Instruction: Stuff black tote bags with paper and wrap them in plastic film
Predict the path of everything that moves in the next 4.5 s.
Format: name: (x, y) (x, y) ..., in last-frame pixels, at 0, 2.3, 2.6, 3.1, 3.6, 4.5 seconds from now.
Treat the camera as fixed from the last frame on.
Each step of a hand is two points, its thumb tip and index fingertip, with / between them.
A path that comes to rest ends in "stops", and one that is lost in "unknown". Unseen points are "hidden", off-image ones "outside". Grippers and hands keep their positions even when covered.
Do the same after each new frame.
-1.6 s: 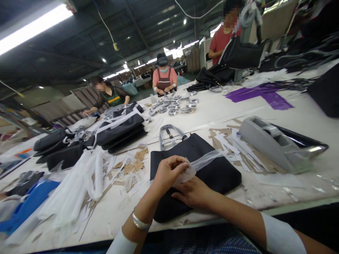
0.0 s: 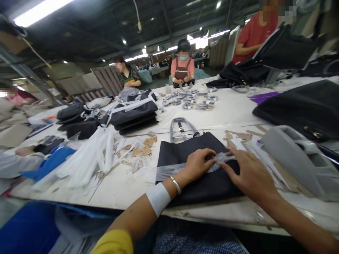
clear plastic film strip: (204, 165) (182, 171) stops
left hand: (216, 161)/(217, 155) (220, 176)/(224, 162) stops
right hand: (222, 163)/(225, 148) outside outside outside (254, 173)/(255, 175) (215, 159)/(221, 159)

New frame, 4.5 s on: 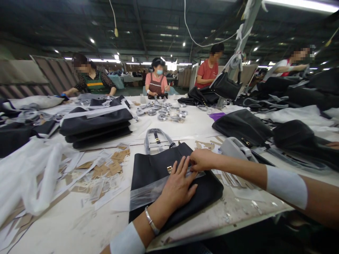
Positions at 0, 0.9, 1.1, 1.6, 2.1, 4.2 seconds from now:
clear plastic film strip: (159, 189) (160, 189) (160, 188) (159, 188) (158, 189) (180, 177)
left hand: (196, 186)/(198, 171) (193, 182)/(196, 178) (192, 182)/(196, 177) (192, 183)/(196, 178) (193, 182)/(195, 180) unknown
right hand: (191, 169)/(196, 168) (195, 171)/(198, 171) (199, 169)/(202, 167) (201, 169)/(208, 167) (197, 181)/(191, 164) unknown

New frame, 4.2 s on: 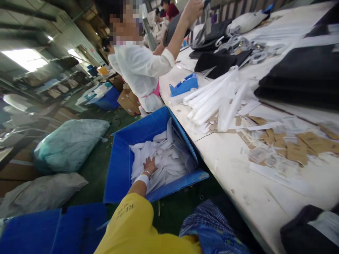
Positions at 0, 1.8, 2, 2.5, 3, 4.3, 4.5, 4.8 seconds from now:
black tote bag with gold clasp: (313, 233) (313, 233) (313, 233) (313, 233) (290, 230) (286, 243) (290, 245) (294, 251)
white foam strip: hidden (253, 239) outside (263, 124) stops
left hand: (158, 161)/(155, 157) outside unknown

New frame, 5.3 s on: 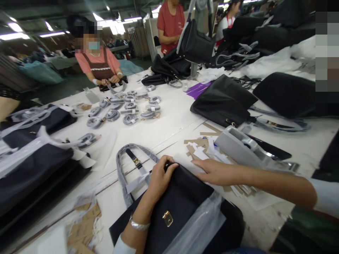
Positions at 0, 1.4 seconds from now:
white foam strip: (190, 165) (200, 174)
right hand: (195, 177)/(189, 172) (234, 202)/(237, 210)

